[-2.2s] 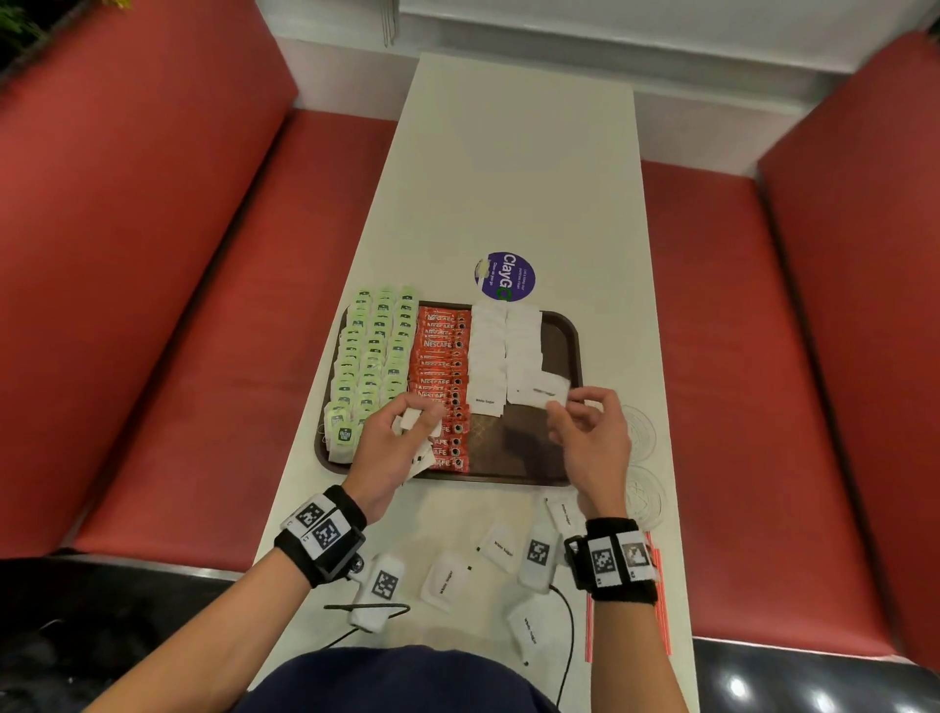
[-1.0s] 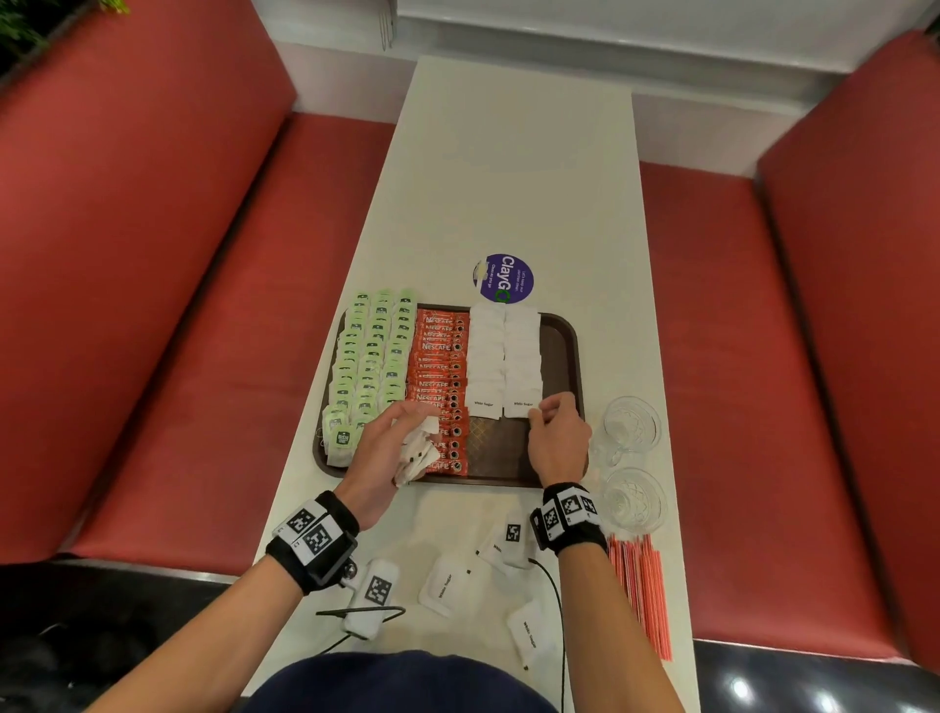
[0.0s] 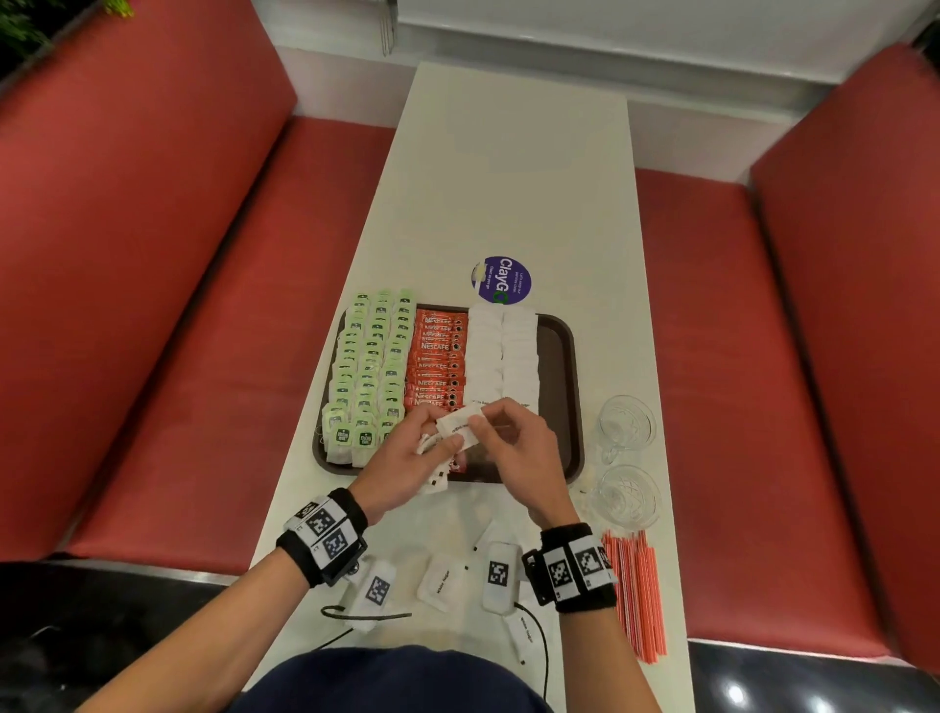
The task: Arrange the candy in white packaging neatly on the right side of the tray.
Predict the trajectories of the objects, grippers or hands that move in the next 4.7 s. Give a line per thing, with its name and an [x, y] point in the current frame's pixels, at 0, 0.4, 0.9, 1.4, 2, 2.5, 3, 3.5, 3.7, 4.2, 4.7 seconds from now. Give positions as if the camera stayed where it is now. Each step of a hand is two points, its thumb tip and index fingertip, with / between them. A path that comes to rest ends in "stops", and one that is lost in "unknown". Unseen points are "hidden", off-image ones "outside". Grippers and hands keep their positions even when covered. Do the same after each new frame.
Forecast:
stack of white packets: [438, 463] [420, 454] [424, 443] [400, 450] [412, 448] [430, 454] [431, 457] [427, 454] [433, 451] [433, 461] [424, 462]
white candy packet: [460, 423] [474, 411] [473, 421] [486, 413] [484, 411] [481, 410] [481, 410] [481, 410] [481, 410] [481, 410] hidden
white candy packet: hidden hidden hidden hidden hidden [444, 433] [482, 420] [520, 415] [518, 416] [520, 412] hidden
white candy packet: hidden hidden hidden hidden hidden hidden hidden hidden hidden [452, 437] [499, 424]
left hand: [461, 434]/[457, 421] [434, 406]/[450, 403] [458, 424]/[460, 407] [402, 413]/[417, 422] [411, 435]/[423, 415] [459, 440]/[450, 413] [447, 427]/[443, 436] [421, 444]/[433, 426] [429, 447]/[436, 420] [457, 445]/[449, 422] [431, 437]/[432, 438]
right hand: [474, 417]/[475, 424] [495, 410]/[491, 406] [474, 436]/[490, 427] [489, 417]/[496, 411] [483, 416]/[489, 409] [456, 428]/[458, 438] [498, 427]/[507, 414] [535, 420]/[544, 412] [532, 421]/[544, 412] [468, 436]/[467, 437] [511, 431]/[517, 428]

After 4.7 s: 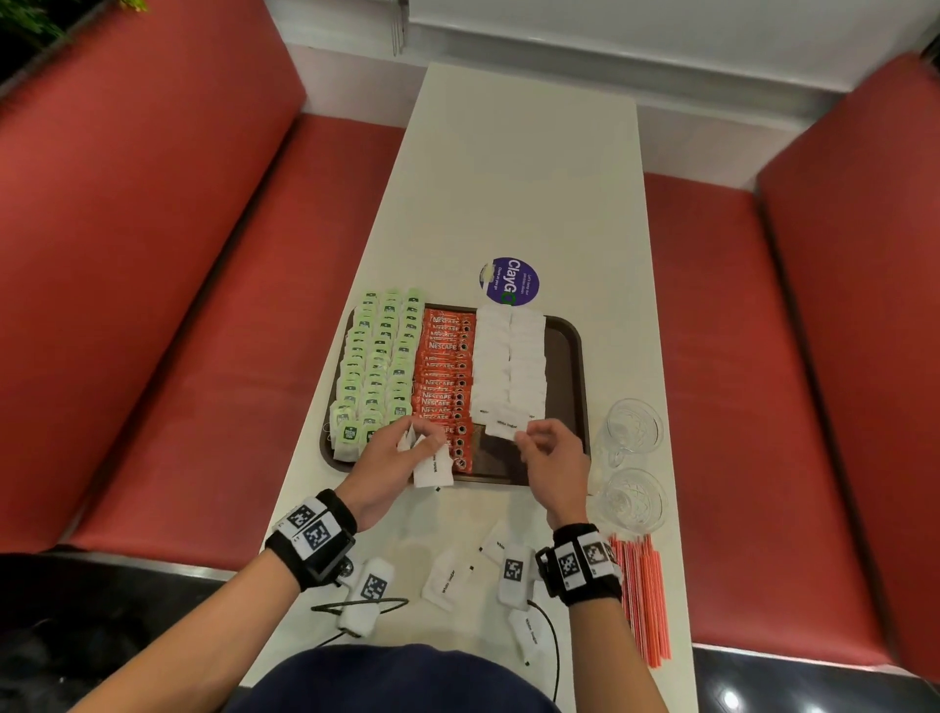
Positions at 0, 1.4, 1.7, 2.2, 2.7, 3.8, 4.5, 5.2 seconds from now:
stack of white packets: [432, 462] [434, 457] [438, 464] [441, 462] [443, 449] [425, 442] [400, 472] [425, 442]
white candy packet: hidden [471, 433] [481, 429] [490, 441] [535, 422] [527, 429] stops
white candy packet: hidden hidden hidden hidden hidden [470, 448] [490, 436] hidden
left hand: [440, 436]/[441, 438] [450, 433]/[451, 424] [461, 421]/[466, 439] [476, 445]/[470, 440] [452, 425]/[448, 427] [468, 459]/[461, 436] [410, 461]/[419, 443] [435, 448]/[429, 425]
right hand: [518, 432]/[525, 430] [481, 439]/[488, 431] [498, 444]/[495, 433] [503, 450]/[508, 438] [543, 434]/[548, 424] [488, 450]/[491, 440] [502, 432]/[512, 433] [452, 432]/[458, 441]

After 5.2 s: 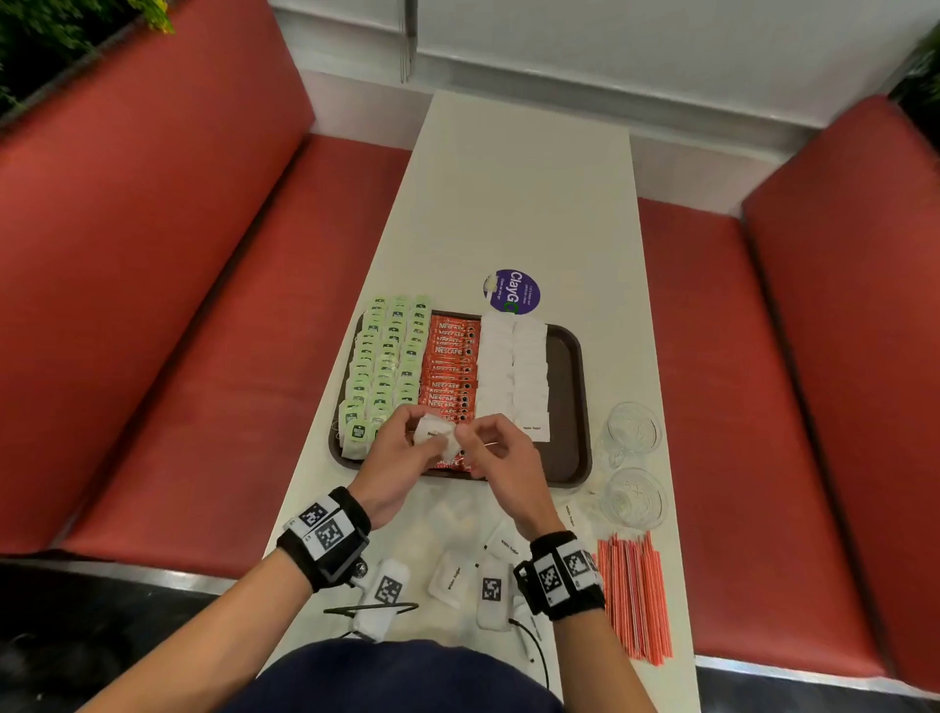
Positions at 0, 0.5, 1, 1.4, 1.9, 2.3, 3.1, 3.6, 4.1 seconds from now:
stack of white packets: [436, 435] [452, 450] [453, 444] [463, 443] [497, 436] [497, 448] [497, 457] stops
white candy packet: hidden [471, 448] [538, 434] [529, 438] hidden hidden [534, 441] stops
white candy packet: [452, 579] [452, 579] [452, 579] [452, 579] [452, 579] [452, 579] [457, 581] [477, 573] [478, 568]
left hand: [445, 443]/[439, 421] [461, 436]/[460, 436] [439, 430]/[437, 432] [446, 433]/[446, 429] [477, 425]/[479, 419] [455, 489]/[454, 478] [458, 569]/[457, 554] [451, 530]/[457, 522] [469, 559]/[468, 549]
right hand: [463, 424]/[468, 435] [491, 443]/[489, 446] [558, 428]/[556, 427] [551, 428]/[550, 429] [509, 444]/[527, 436] [514, 455]/[523, 452] [504, 554]/[515, 536] [496, 551]/[513, 536] [523, 540]/[524, 534]

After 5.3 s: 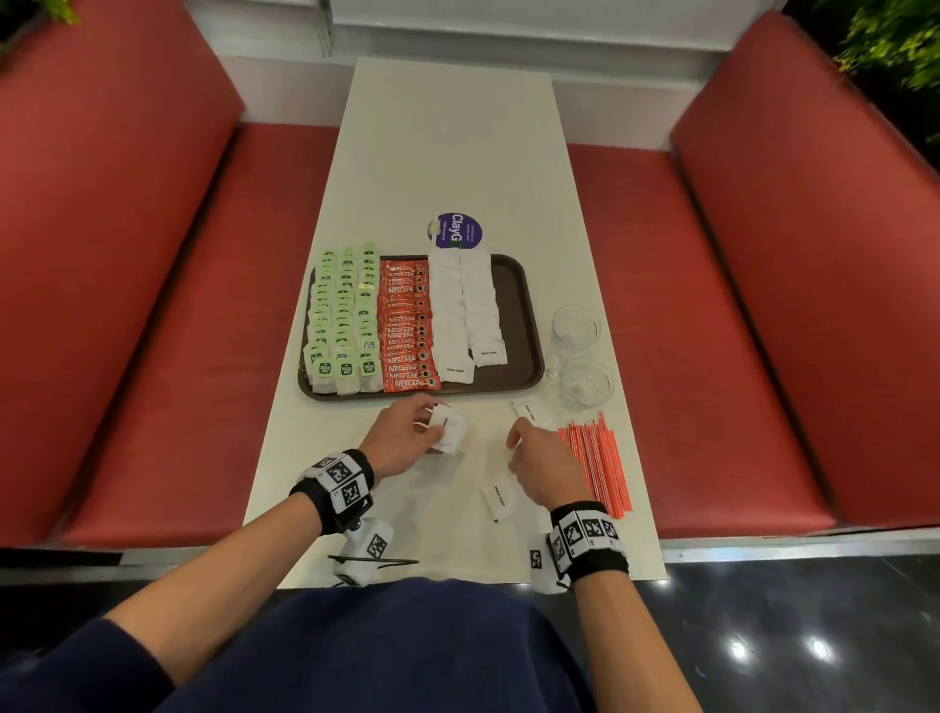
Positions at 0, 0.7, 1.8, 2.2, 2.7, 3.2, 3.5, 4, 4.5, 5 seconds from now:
white candy packet: [445, 429] [437, 425] [435, 377] [428, 370] [413, 368] [420, 360] [411, 356] [395, 352] stops
white candy packet: hidden hidden [462, 371] [485, 341] [481, 350] [482, 339] hidden hidden hidden hidden
white candy packet: hidden hidden hidden hidden hidden [442, 362] [474, 347] [459, 366] [459, 368] [451, 366]
left hand: [438, 431]/[444, 411] [430, 428]/[435, 410] [452, 370]/[446, 371] [443, 362]/[438, 365] [422, 358]/[423, 359] [430, 358]/[431, 347] [418, 362]/[405, 330] [406, 356]/[389, 346] stops
right hand: [515, 459]/[512, 448] [498, 484]/[497, 469] [469, 372]/[470, 371] [489, 334]/[488, 328] [483, 348]/[482, 333] [452, 363]/[456, 360] [484, 353]/[490, 345] [461, 382]/[460, 375] [462, 377]/[455, 371] [453, 373]/[444, 366]

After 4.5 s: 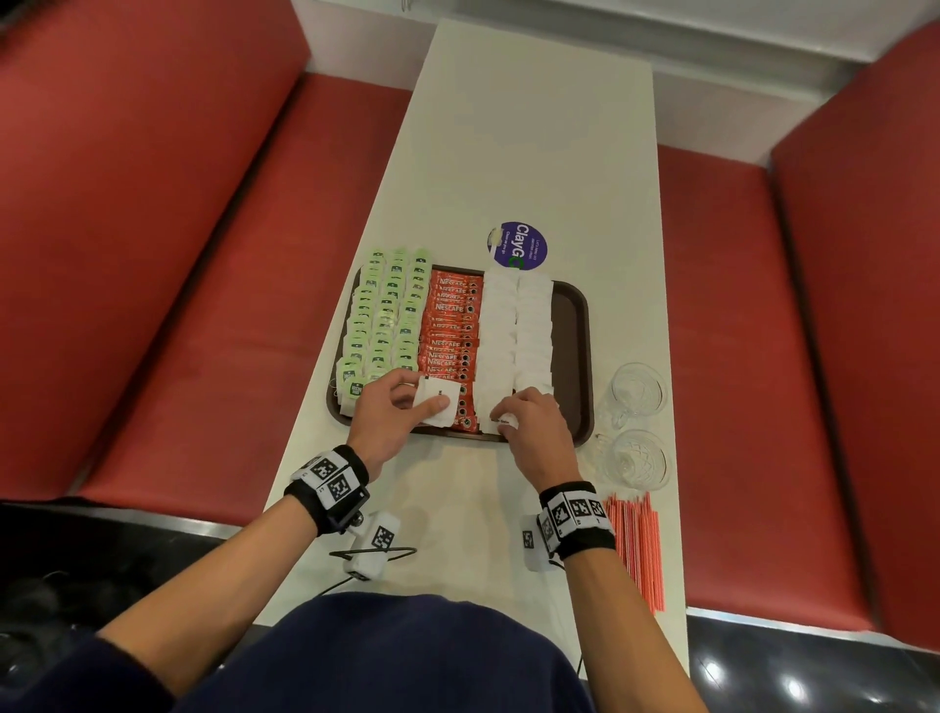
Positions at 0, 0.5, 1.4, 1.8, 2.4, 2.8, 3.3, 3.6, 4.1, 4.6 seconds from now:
white candy packet: [438, 401] [438, 399] [448, 401] [465, 404] [462, 404] [482, 396] [536, 390] [533, 416] [531, 405] [530, 404]
white candy packet: hidden hidden hidden [489, 405] [534, 409] [533, 401] [534, 415] hidden hidden hidden
left hand: [447, 401]/[432, 385] [448, 397]/[433, 381] [454, 396]/[442, 383] [475, 398]/[459, 386] [455, 385]/[458, 385] [462, 394]/[460, 388] [481, 401]/[480, 397] [474, 442]/[480, 430] [468, 438]/[483, 431] [465, 436]/[482, 433]
right hand: [502, 425]/[494, 416] [492, 418]/[484, 408] [536, 410]/[544, 399] [485, 395]/[495, 401] [540, 408]/[534, 408] [527, 392]/[532, 377] [549, 392]/[552, 384] [561, 426]/[547, 414] [533, 425]/[554, 409] [536, 413]/[549, 402]

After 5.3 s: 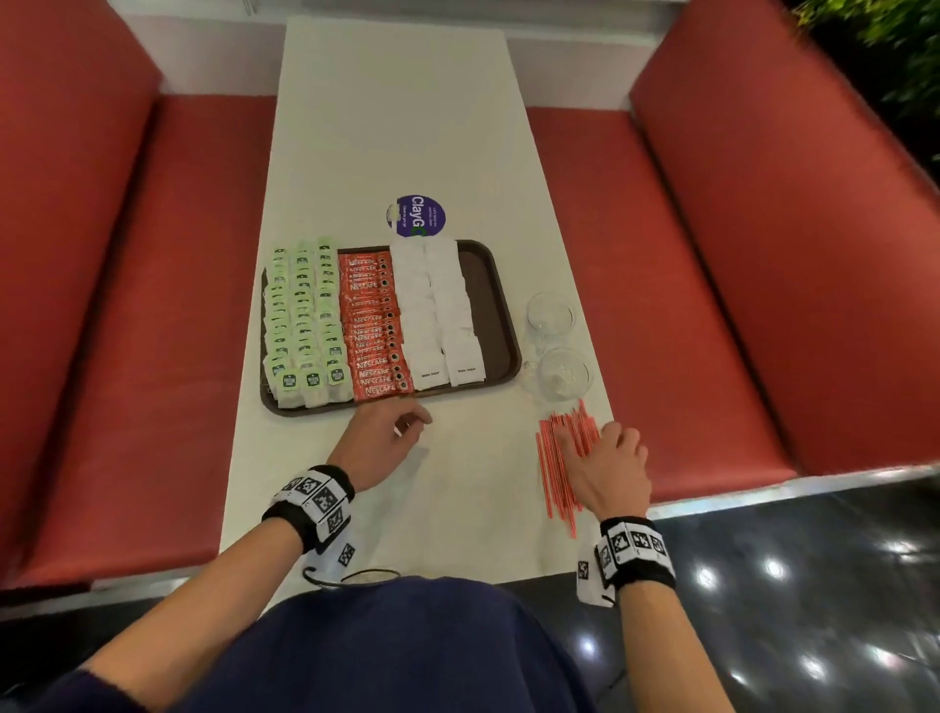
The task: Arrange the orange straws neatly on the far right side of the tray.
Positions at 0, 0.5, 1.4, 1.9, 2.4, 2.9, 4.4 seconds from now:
bunch of orange straws: [567, 459] [487, 452] [443, 379] [370, 364] [339, 397] hidden [390, 192]
bunch of orange straws: [554, 473] [533, 471] [422, 456] stops
left hand: [417, 425]/[428, 425] [394, 469]/[403, 468] [416, 404]/[421, 412] [399, 377]/[412, 352] [408, 403]/[392, 422] [397, 416]/[396, 425] [423, 306]/[420, 332]
right hand: [559, 425]/[604, 436] [484, 451]/[511, 451] [454, 386]/[467, 394] [393, 399]/[407, 371] [399, 382]/[392, 358] [363, 425]/[351, 382] [415, 278]/[419, 300]

